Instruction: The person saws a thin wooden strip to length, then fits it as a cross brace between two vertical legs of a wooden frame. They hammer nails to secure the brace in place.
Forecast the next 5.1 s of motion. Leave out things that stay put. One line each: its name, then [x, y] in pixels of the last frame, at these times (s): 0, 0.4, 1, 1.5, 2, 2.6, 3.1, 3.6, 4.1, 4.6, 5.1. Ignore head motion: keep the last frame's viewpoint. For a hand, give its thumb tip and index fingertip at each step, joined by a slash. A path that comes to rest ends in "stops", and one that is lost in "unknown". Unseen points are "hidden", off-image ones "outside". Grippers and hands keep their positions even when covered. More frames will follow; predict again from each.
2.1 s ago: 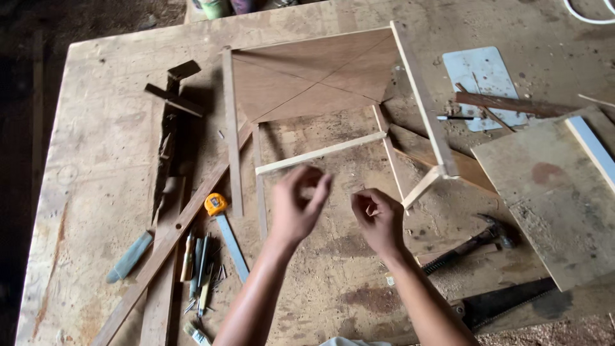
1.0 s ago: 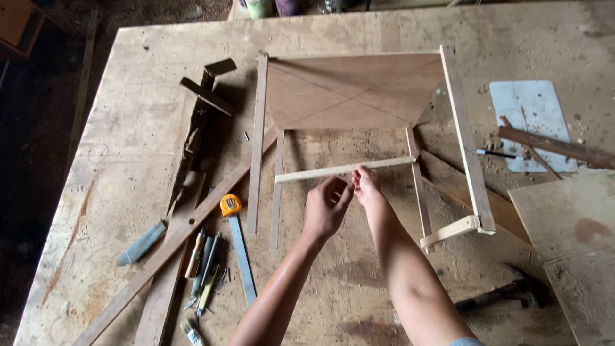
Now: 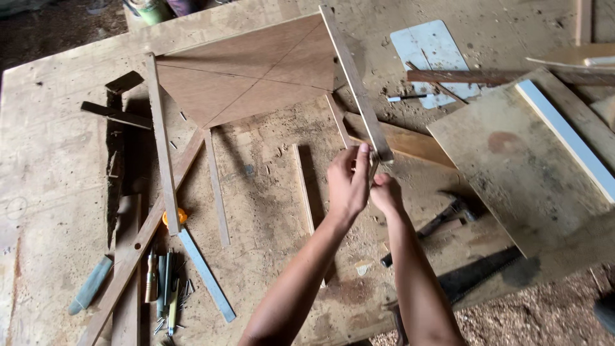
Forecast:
wooden frame with plywood top and four legs: [259, 85] [262, 86] [287, 102] [294, 147] [276, 148] [306, 148] [261, 150] [231, 142] [234, 154] [216, 170] [215, 176]
thin pale wooden strip: [308, 213] [308, 213] [308, 213] [308, 213] [308, 213] [308, 213] [308, 213] [308, 213] [308, 213] [299, 227] [330, 217]
left hand: [365, 147]/[368, 154] [376, 139]/[378, 148] [340, 129]/[358, 137] [394, 55]/[372, 87] [311, 221]/[310, 225] [305, 217]/[287, 217] [226, 173]/[233, 168] [226, 174]/[211, 164] [239, 197]/[224, 187] [293, 252]/[285, 244] [300, 220]/[305, 225]
right hand: [369, 177]/[374, 177] [360, 165]/[354, 160] [344, 178]/[336, 182] [285, 195]/[278, 207] [310, 193]/[310, 197] [301, 204]/[288, 193] [228, 190]/[224, 169] [221, 183]/[221, 162] [277, 225]/[283, 219] [299, 234]/[312, 237] [327, 227]/[328, 229]

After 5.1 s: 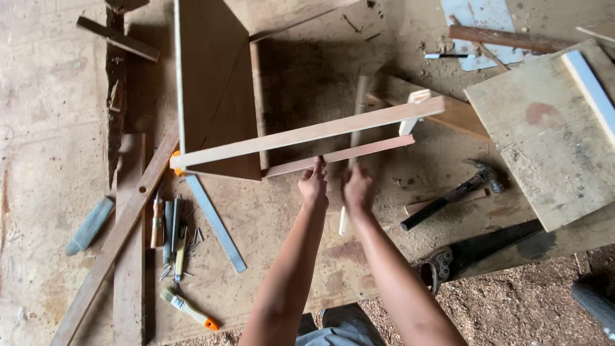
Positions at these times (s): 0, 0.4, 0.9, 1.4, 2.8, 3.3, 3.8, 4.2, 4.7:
wooden frame with plywood top and four legs: [226, 101] [231, 98] [244, 96] [266, 96] [221, 92] [187, 90] [207, 86] [245, 74] [260, 35]
thin pale wooden strip: [353, 156] [430, 157] [347, 199] [329, 136] [306, 129] [258, 135] [262, 140] [264, 165] [258, 130]
left hand: [319, 156]/[324, 162] [321, 159]/[323, 165] [327, 160]/[331, 167] [324, 171]/[313, 155] [286, 195]/[280, 198] [188, 190]/[193, 183] [206, 175]/[197, 178] [169, 127]/[167, 135] [164, 84]/[135, 64]
right hand: [347, 167]/[348, 168] [405, 187]/[403, 194] [347, 220]/[349, 225] [332, 158]/[337, 154] [327, 239]/[328, 237] [314, 53]/[321, 45] [325, 31]/[331, 13] [365, 72]/[373, 71] [361, 91]/[386, 80]

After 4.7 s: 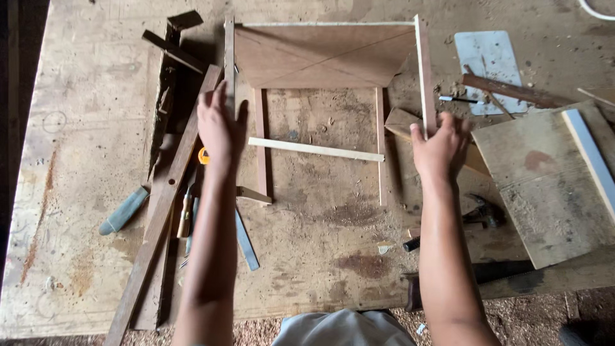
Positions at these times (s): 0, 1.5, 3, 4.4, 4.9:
wooden frame with plywood top and four legs: [322, 62] [306, 63] stops
thin pale wooden strip: [317, 150] [300, 139] [298, 129] [304, 132] [305, 135]
left hand: [243, 103]/[223, 85] [281, 139]/[273, 128] [234, 130]/[229, 132] [242, 133]/[233, 129] [245, 136]/[234, 133]
right hand: [414, 126]/[440, 120] [355, 151]/[357, 140] [359, 122]/[361, 122] [364, 128]/[368, 124] [369, 122]/[372, 125]

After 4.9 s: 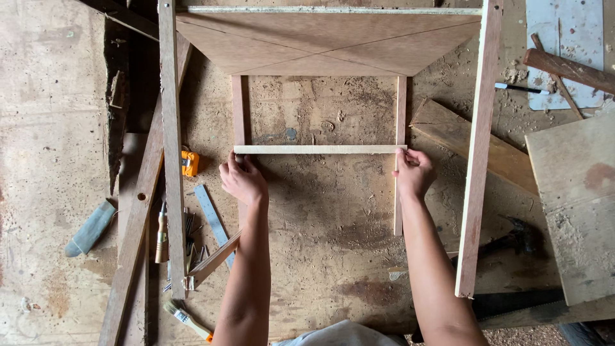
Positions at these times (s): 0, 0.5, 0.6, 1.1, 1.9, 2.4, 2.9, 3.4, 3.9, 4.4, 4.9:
thin pale wooden strip: [320, 149] [326, 167] [333, 172] [312, 187] stops
black-handled claw hammer: [495, 245] [495, 245] [495, 245] [495, 245] [495, 245] [495, 245] [495, 245] [495, 245] [461, 249] [387, 244] [386, 191]
small metal nail: hidden hidden hidden hidden hidden [222, 253] [325, 321] [413, 325] [382, 286] [325, 231] [339, 154]
left hand: [245, 157]/[232, 153] [302, 202]/[293, 189] [321, 205]/[315, 193] [313, 307]/[314, 258] [204, 273]/[208, 267] [193, 288]/[197, 281] [316, 343]/[322, 336] [414, 328]/[410, 321] [381, 290]/[379, 283] [326, 232]/[323, 225] [337, 159]/[336, 153]
right hand: [403, 148]/[407, 149] [395, 167]/[409, 163] [377, 199]/[389, 185] outside/[336, 280] [224, 263]/[227, 262] [226, 239]/[231, 239] [329, 312]/[339, 314] [466, 304]/[477, 306] [474, 271]/[492, 272] [374, 254]/[382, 261] [366, 181]/[370, 188]

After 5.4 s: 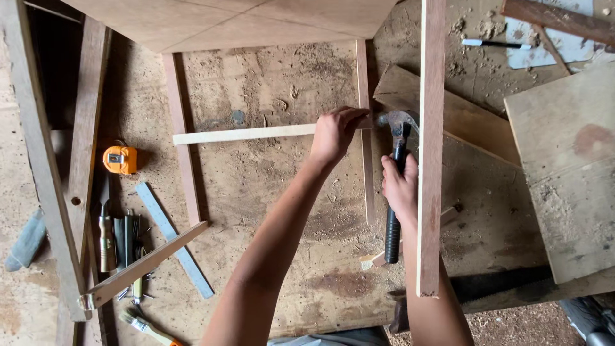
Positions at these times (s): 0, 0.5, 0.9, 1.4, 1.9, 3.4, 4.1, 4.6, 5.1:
black-handled claw hammer: [397, 173] [394, 165] [397, 155] [400, 141] [404, 141] [401, 131] [403, 137] [391, 139] [405, 128]
left hand: [362, 118]/[366, 111] [360, 119]/[364, 110] [361, 119]/[363, 111] [362, 119]/[364, 114] [360, 113]/[360, 110] [363, 118]/[362, 114] [359, 120]/[359, 115] [351, 123]/[350, 114] [346, 115]/[350, 114]
right hand: [383, 161]/[389, 165] [382, 152]/[387, 157] [387, 138]/[392, 148] [390, 138]/[396, 146] [392, 135]/[399, 146] [385, 129]/[388, 117] [386, 135]/[390, 134] [378, 140]/[384, 139] [387, 133]/[390, 134]

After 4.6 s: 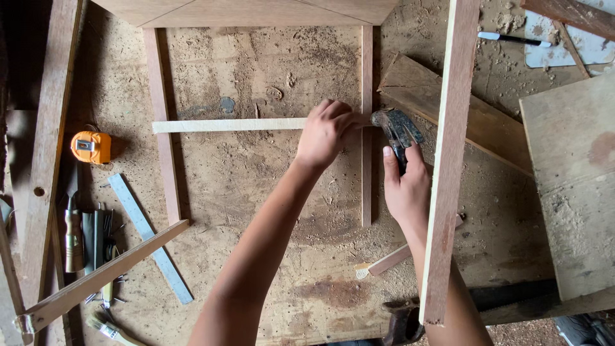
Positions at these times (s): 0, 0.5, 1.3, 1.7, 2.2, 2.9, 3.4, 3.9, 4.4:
thin pale wooden strip: [263, 124] [273, 121] [274, 119] [274, 122] [273, 121] [273, 111] [278, 113] [283, 118] [294, 120]
black-handled claw hammer: [403, 149] [421, 141] [418, 144] [416, 152] [426, 149] [418, 136] [436, 130] [433, 138] [446, 132]
left hand: [359, 127]/[358, 116] [354, 116]/[358, 115] [360, 120]/[362, 118] [361, 122]/[364, 118] [357, 120]/[363, 115] [355, 122]/[362, 116] [358, 124]/[363, 114] [356, 123]/[366, 112] [369, 131]/[377, 120]
right hand: [388, 149]/[395, 147] [400, 144]/[403, 143] [407, 152]/[404, 158] [400, 153]/[403, 160] [411, 151]/[415, 153] [410, 150]/[412, 152] [417, 149]/[418, 157] [408, 139]/[410, 139] [425, 144]/[435, 138]

